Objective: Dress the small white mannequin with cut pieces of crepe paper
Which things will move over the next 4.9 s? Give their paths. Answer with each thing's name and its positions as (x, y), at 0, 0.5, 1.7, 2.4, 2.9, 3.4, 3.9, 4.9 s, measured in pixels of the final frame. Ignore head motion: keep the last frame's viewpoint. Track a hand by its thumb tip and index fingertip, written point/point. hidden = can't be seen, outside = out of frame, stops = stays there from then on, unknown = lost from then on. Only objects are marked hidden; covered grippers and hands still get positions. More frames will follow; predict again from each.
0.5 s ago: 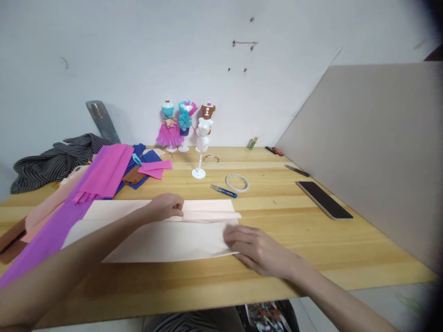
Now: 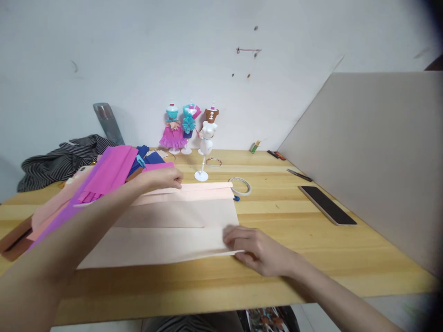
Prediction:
pale peach crepe paper sheet: (159, 223) (156, 214) (160, 205) (159, 218) (155, 220) (155, 220) (151, 222) (131, 209)
blue thread snips: (236, 198) (236, 198) (236, 198) (236, 198) (235, 194) (242, 197) (242, 195) (219, 192)
left hand: (179, 186)/(176, 186) (174, 200)/(176, 204) unknown
right hand: (238, 253)/(236, 262) (234, 209)/(235, 214) (233, 216)/(230, 213) (237, 199)/(235, 200) (235, 193)/(228, 194) (253, 206)/(244, 201) (251, 205)/(248, 203) (228, 199)/(222, 202)

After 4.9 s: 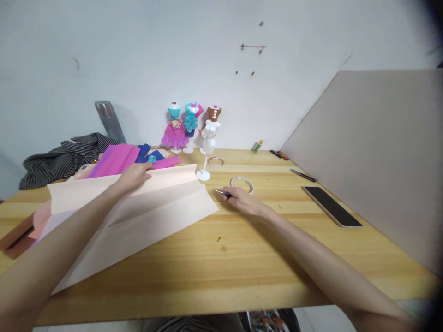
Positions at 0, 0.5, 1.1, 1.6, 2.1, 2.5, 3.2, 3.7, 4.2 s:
blue thread snips: (224, 193) (217, 188) (223, 195) (235, 205) (234, 210) (233, 213) stops
left hand: (149, 174)/(153, 170) (188, 208)/(188, 207) (198, 206)/(198, 204) (205, 205)/(201, 203) (207, 204)/(199, 199) (208, 204)/(199, 200) (209, 201)/(209, 195) (211, 219)/(219, 206) (212, 221)/(219, 207)
right hand: (230, 199)/(224, 202) (213, 193)/(217, 195) (222, 198)/(218, 196) (235, 209)/(237, 209) (235, 215)/(237, 213) (233, 218)/(235, 216) stops

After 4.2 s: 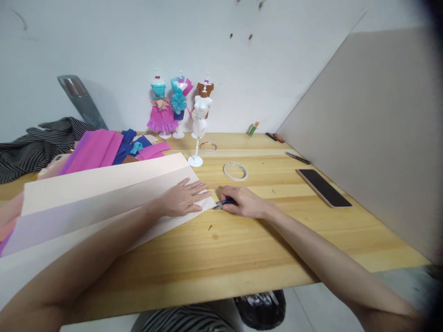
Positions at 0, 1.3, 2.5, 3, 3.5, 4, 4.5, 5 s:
left hand: (202, 210)/(211, 195) (201, 201)/(208, 187) (205, 199)/(206, 199) (207, 198)/(206, 199) (207, 199)/(207, 199) (208, 199)/(207, 200) stops

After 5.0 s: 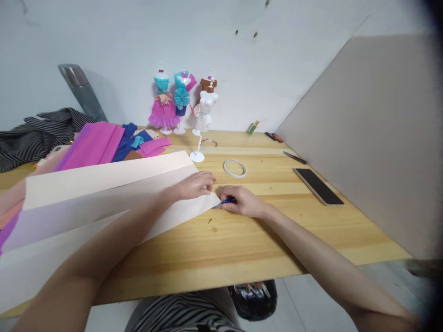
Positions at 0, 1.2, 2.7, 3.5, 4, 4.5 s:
pale peach crepe paper sheet: (113, 200) (113, 201) (112, 200) (117, 203) (118, 189) (114, 187)
blue thread snips: (224, 202) (222, 202) (229, 204) (207, 186) (196, 175) (212, 177)
left hand: (211, 193)/(209, 193) (212, 194)/(210, 194) (211, 192)/(212, 193) (156, 169)/(155, 168) (151, 161)/(153, 155) (195, 180)/(197, 174)
right hand: (220, 206)/(225, 204) (218, 206)/(223, 205) (227, 210)/(226, 204) (203, 189)/(196, 183) (195, 177)/(191, 173) (206, 180)/(215, 180)

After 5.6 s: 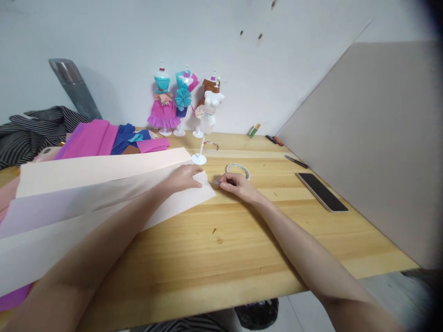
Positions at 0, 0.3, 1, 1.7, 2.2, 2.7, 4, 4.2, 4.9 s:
blue thread snips: (221, 182) (227, 183) (226, 192) (220, 198) (218, 199) (218, 199) (217, 199) stops
left hand: (200, 185)/(203, 175) (200, 184)/(194, 182) (201, 184)/(200, 182) (201, 184)/(203, 181) (202, 185)/(209, 172) (201, 199)/(209, 189) unknown
right hand: (218, 184)/(224, 187) (223, 185)/(230, 188) (222, 196)/(226, 195) (218, 202)/(222, 199) (214, 204)/(221, 198) (213, 205)/(220, 201) stops

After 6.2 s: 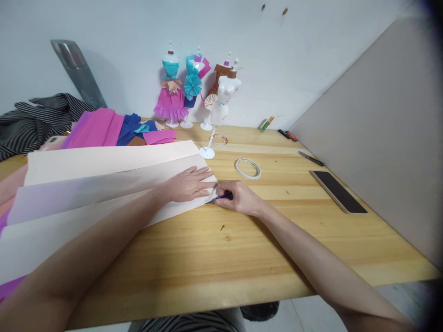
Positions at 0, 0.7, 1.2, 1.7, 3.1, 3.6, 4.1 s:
blue thread snips: (220, 197) (220, 197) (226, 195) (228, 196) (227, 197) (227, 186) (224, 186)
right hand: (214, 201)/(224, 199) (214, 201)/(224, 200) (223, 201)/(231, 198) (224, 200)/(233, 198) (222, 202)/(232, 199) (225, 187)/(234, 190) (218, 188)/(218, 181)

